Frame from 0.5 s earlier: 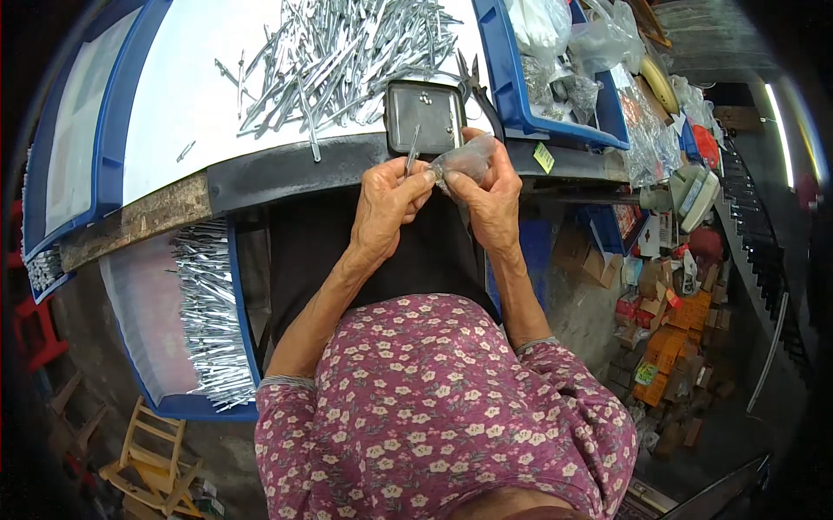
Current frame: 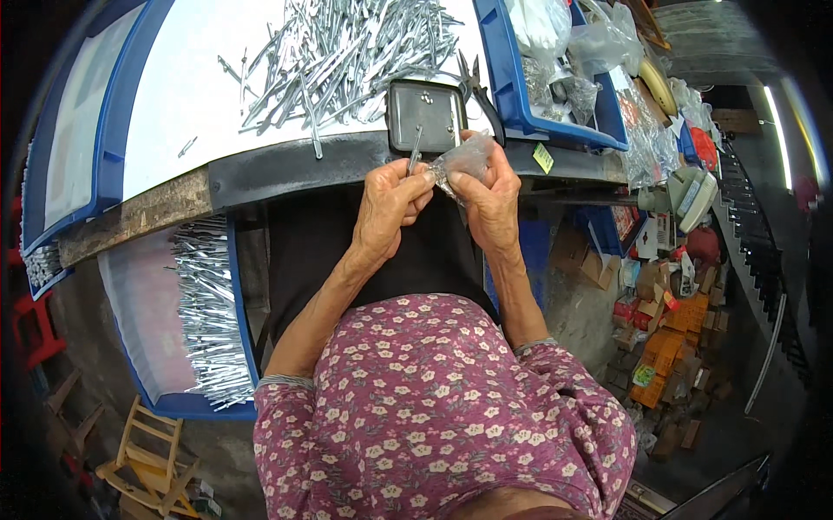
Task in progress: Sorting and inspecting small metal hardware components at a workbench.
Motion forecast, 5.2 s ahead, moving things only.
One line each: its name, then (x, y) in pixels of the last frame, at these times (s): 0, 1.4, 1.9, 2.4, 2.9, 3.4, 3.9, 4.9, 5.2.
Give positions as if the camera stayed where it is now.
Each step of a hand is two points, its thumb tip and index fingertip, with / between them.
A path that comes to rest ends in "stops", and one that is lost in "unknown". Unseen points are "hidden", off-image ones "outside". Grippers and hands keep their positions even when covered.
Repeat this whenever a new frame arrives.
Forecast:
small clear plastic bag of metal parts: (462, 164) (417, 179) (409, 182) (396, 179) (384, 176) (387, 166) (400, 149) (413, 126) (416, 122)
dark square metal tray: (427, 117) (427, 117) (427, 117) (425, 116) (424, 123) (433, 98) (458, 74) (479, 43) (474, 43)
thin silver metal rod: (414, 151) (374, 173) (373, 181) (357, 172) (345, 173) (346, 167) (355, 155) (364, 133) (374, 133)
left hand: (430, 173)/(432, 183) (399, 184)/(396, 179) (394, 191)/(398, 187) (374, 186)/(383, 191) (361, 183)/(370, 187) (369, 178)/(374, 179) (385, 165)/(386, 161) (400, 146)/(399, 141) (407, 142)/(408, 141)
right hand: (455, 176)/(464, 137) (442, 186)/(444, 179) (430, 197)/(437, 187) (461, 86)/(456, 78) (455, 96)/(457, 92) (473, 101)/(475, 108) (499, 89)/(501, 88) (526, 66)/(517, 61) (526, 69)/(516, 63)

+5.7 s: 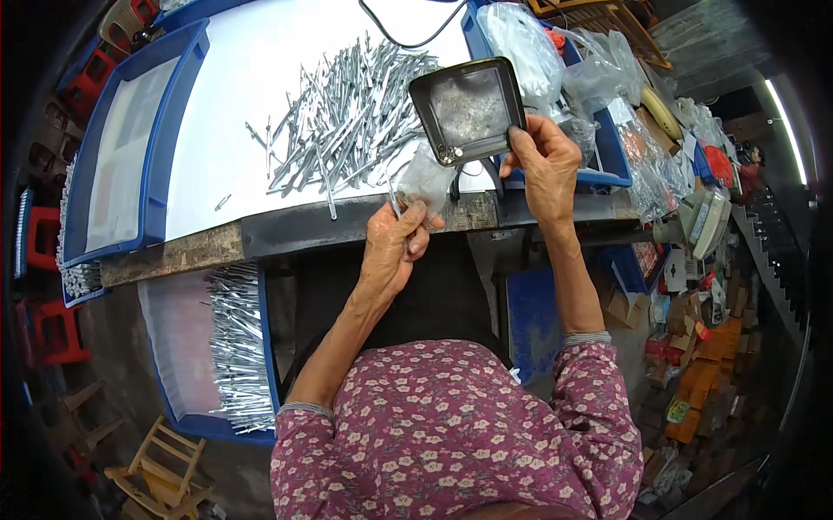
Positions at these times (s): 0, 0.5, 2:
thin silver metal rod: (393, 199) (399, 201) (410, 191)
left hand: (418, 202)/(422, 204) (420, 206)/(427, 213) (434, 184)/(436, 183)
right hand: (515, 128)/(508, 124) (516, 137)/(509, 133) (522, 155)/(525, 146)

